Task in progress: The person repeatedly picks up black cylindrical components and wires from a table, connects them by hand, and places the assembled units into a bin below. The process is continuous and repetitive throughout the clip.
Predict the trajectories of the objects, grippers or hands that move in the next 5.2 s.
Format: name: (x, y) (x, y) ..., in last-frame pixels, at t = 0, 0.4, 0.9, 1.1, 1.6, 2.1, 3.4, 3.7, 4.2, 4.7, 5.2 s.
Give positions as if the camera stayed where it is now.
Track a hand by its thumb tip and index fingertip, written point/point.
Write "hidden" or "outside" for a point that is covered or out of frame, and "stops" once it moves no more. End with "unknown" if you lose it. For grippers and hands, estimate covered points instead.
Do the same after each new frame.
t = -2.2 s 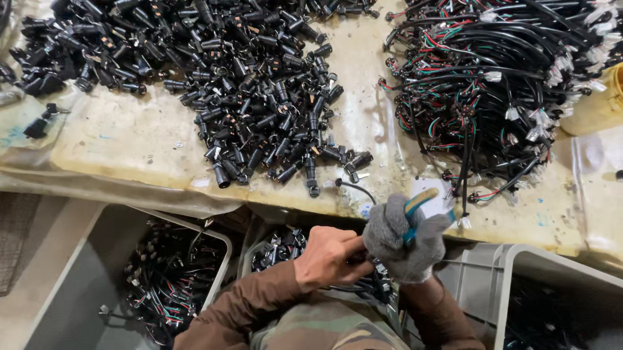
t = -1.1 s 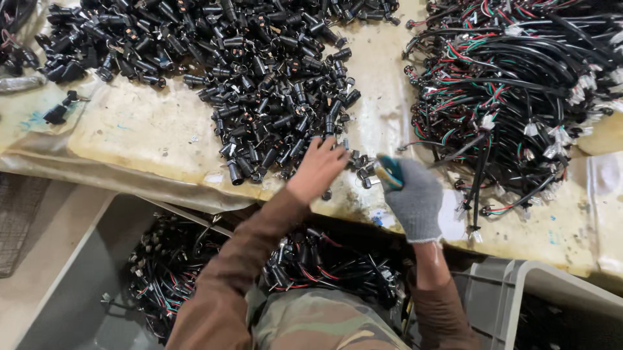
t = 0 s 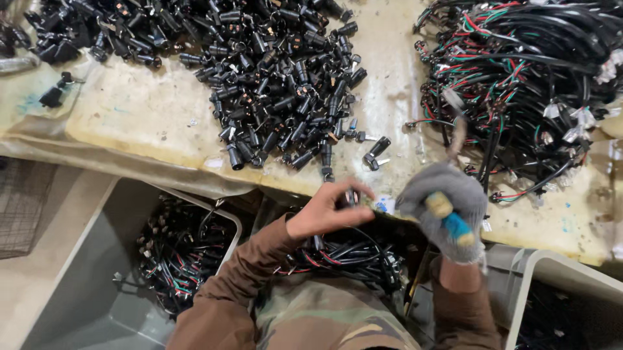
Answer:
teal and yellow handled pliers: (448, 218) (362, 196) (444, 219) (427, 199) (442, 122) (391, 169) (447, 232) (449, 241) (425, 107) outside (394, 170)
black cable with colored wires: (456, 141) (362, 150) (378, 192) (381, 182) (367, 260) hidden hidden hidden hidden hidden hidden
black lock cylinder: (350, 198) (333, 204) (364, 254) (372, 243) hidden hidden hidden hidden hidden hidden hidden
black cable with colored wires: hidden hidden hidden hidden hidden (449, 151) (392, 191) (392, 198) (367, 265) hidden hidden
black lock cylinder: (379, 148) (379, 148) (379, 148) (379, 148) (379, 148) (375, 146) (369, 261) (367, 266) hidden hidden hidden
black cable with colored wires: hidden hidden hidden hidden hidden hidden hidden hidden hidden (520, 140) (433, 132)
small black-headed key: (364, 137) (364, 137) (364, 137) (364, 137) (364, 137) (364, 137) (364, 137) (364, 137) (364, 137) (364, 137) (251, 63)
left hand: (361, 211)/(364, 201) (348, 218)/(354, 196) (381, 262)/(383, 243) (383, 251)/(380, 234) (322, 263)/(340, 241) (377, 155)/(378, 133) (376, 259)/(375, 243) (380, 269)/(378, 254) (312, 289)/(340, 271) (350, 127)/(353, 126) (242, 62)/(236, 55)
right hand: (397, 202)/(400, 192) (350, 200)/(356, 184) (437, 227)/(409, 234) (420, 204)/(406, 214) (430, 125)/(443, 116) (387, 172)/(396, 161) (484, 246)/(424, 240) (443, 252)/(410, 251) (417, 114)/(430, 114) (606, 121)/(601, 112) (396, 168)/(396, 161)

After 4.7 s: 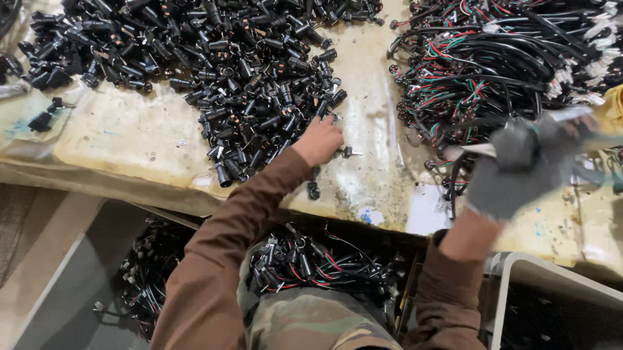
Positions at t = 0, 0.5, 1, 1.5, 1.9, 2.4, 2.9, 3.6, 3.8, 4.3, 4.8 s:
teal and yellow handled pliers: (574, 136) (377, 182) (375, 179) (377, 176) (371, 175) (374, 182) (383, 213) (377, 225) (377, 230) (433, 243) (435, 231)
black cable with colored wires: (482, 149) (410, 146) (396, 138) (397, 137) (392, 136) (385, 152) (371, 168) (334, 194) (339, 189) (377, 206) (361, 209)
black lock cylinder: hidden hidden hidden hidden hidden (297, 153) (330, 214) (342, 243) (345, 245) (357, 272) (355, 264)
small black-headed key: (350, 152) (240, 87) hidden hidden hidden hidden hidden hidden hidden hidden hidden
left hand: (335, 145)/(338, 144) (233, 87)/(227, 82) (249, 165)/(248, 148) (177, 116)/(168, 110) (303, 161)/(291, 152) (318, 156)/(304, 140) (328, 203)/(338, 210) (350, 258)/(350, 240) (357, 265)/(356, 247) (364, 274)/(362, 256) (372, 269)/(365, 253)
right hand: (549, 129)/(544, 123) (378, 180)/(378, 174) (379, 189)/(379, 168) (379, 185)/(378, 166) (371, 182)/(376, 171) (360, 183)/(371, 178) (360, 204)/(366, 197) (357, 253)/(357, 235) (355, 258)/(356, 239) (455, 251)/(416, 253) (429, 224)/(404, 241)

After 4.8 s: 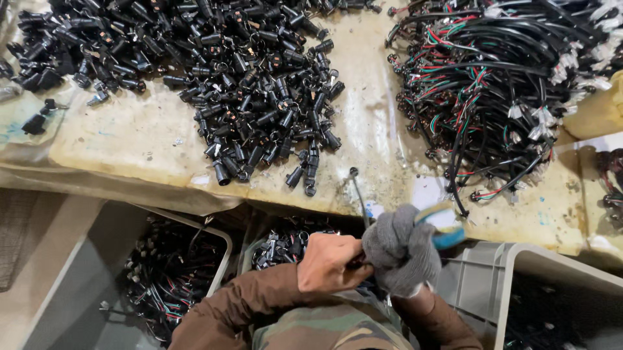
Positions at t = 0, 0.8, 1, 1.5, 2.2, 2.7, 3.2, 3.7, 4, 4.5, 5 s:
teal and yellow handled pliers: (438, 226) (380, 159) (389, 155) (375, 158) (360, 231) (428, 226) (443, 102) (493, 28) (358, 169) (364, 174) (370, 224)
black cable with colored wires: hidden (436, 121) (429, 128) (426, 130) (333, 179) (387, 196) (360, 265) hidden hidden hidden hidden
black lock cylinder: hidden hidden (331, 124) (339, 186) (335, 240) (358, 262) (307, 261) hidden hidden hidden hidden
black cable with colored wires: hidden hidden hidden hidden hidden hidden hidden hidden (396, 138) (401, 139) (329, 169)
black lock cylinder: hidden hidden hidden hidden hidden hidden hidden (308, 160) (312, 155) (339, 195) (339, 222)
left hand: (374, 264)/(367, 249) (322, 166)/(340, 156) (338, 129)/(341, 121) (334, 172)/(345, 184) (346, 252)/(345, 238) (369, 268)/(367, 252) (320, 280)/(334, 275) (329, 198)/(317, 192) (322, 165)/(311, 149) (354, 212)/(344, 187) (351, 242)/(360, 227)
right hand: (432, 219)/(407, 236) (371, 159)/(384, 153) (371, 159)/(382, 154) (372, 157)/(382, 154) (343, 246)/(347, 226) (438, 225)/(409, 241) (418, 107)/(422, 109) (455, 36)/(464, 33) (351, 172)/(366, 167) (363, 179)/(370, 169) (358, 230)/(359, 217)

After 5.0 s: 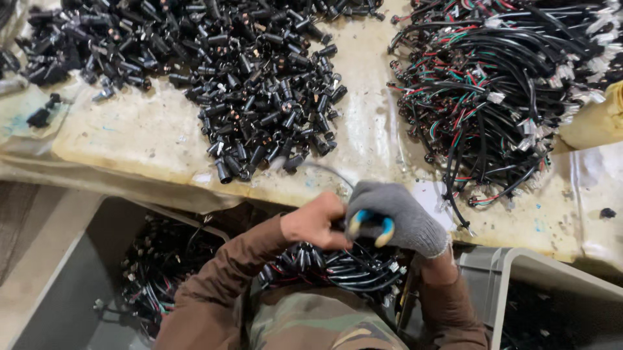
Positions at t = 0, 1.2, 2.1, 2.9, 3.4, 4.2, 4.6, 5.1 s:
teal and yellow handled pliers: (370, 226) (416, 162) (469, 106) (352, 176) (368, 223) (374, 217) (354, 233) (422, 230)
black cable with colored wires: (331, 172) (358, 247) hidden hidden hidden hidden hidden hidden
black lock cylinder: (339, 225) (321, 259) hidden hidden hidden hidden hidden hidden
black cable with colored wires: hidden hidden hidden (402, 150) (374, 173) (381, 182) (369, 192) (371, 198)
black lock cylinder: (294, 163) (294, 163) (297, 163) (318, 196) (340, 225) (338, 223) (328, 238) (349, 263)
left hand: (351, 245)/(360, 230) (333, 272)/(338, 264) (299, 172)/(297, 155) (316, 183)/(324, 188) (350, 243)/(350, 230) (352, 233)/(353, 220) (341, 252)/(339, 237) (363, 274)/(359, 256)
right hand: (358, 231)/(359, 219) (417, 146)/(402, 142) (444, 92)/(440, 101) (354, 181)/(355, 170) (361, 232)/(358, 215) (349, 225)/(357, 211) (341, 227)/(342, 219) (432, 232)/(401, 242)

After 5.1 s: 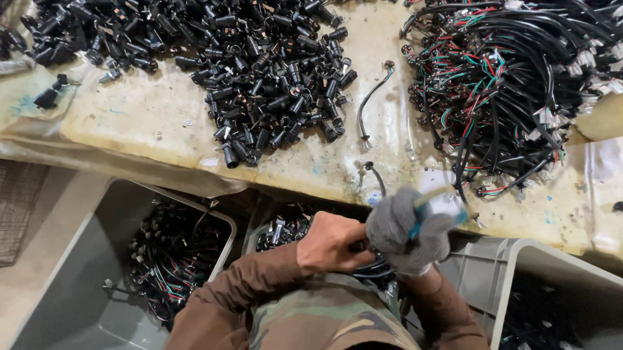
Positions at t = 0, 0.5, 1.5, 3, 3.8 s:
teal and yellow handled pliers: (433, 214) (428, 51) (368, 157) (364, 205) (435, 212)
black cable with colored wires: (381, 183) (366, 262) hidden hidden hidden
black lock cylinder: (358, 246) (294, 260) hidden hidden hidden
black cable with colored wires: (363, 105) (363, 105) (414, 133) (332, 172) (367, 197)
black lock cylinder: hidden hidden (350, 79) (332, 209) (357, 254)
left hand: (370, 259)/(367, 241) (311, 276)/(328, 271) (348, 90)/(347, 77) (344, 220)/(345, 207) (375, 261)/(370, 245)
right hand: (444, 216)/(411, 227) (408, 62)/(410, 73) (366, 156)/(376, 149) (337, 204)/(343, 190) (428, 206)/(406, 222)

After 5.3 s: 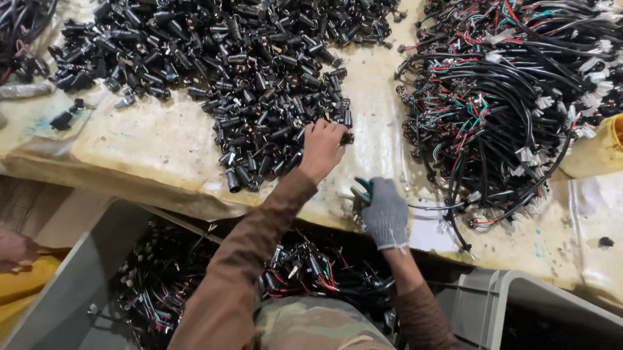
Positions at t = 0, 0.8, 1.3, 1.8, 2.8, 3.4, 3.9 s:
teal and yellow handled pliers: (363, 191) (371, 227) (416, 243) (427, 220) (484, 130) (417, 60) (370, 186)
black cable with colored wires: (433, 207) (362, 222) (337, 205) (351, 220) (345, 298) hidden hidden
black lock cylinder: (345, 139) (339, 228) (340, 249) (352, 277) (307, 290) hidden hidden
black lock cylinder: hidden (345, 118) (345, 118) (345, 118) (345, 118) (345, 118) (342, 106)
left hand: (347, 146)/(346, 135) (348, 240)/(351, 228) (352, 258)/(349, 245) (366, 288)/(364, 270) (313, 306)/(331, 294) (312, 306)/(340, 279) (349, 117)/(345, 117)
right hand: (364, 199)/(372, 187) (360, 228)/(361, 214) (377, 234)/(377, 233) (440, 224)/(408, 243) (472, 119)/(473, 125) (426, 56)/(433, 61) (366, 191)/(376, 186)

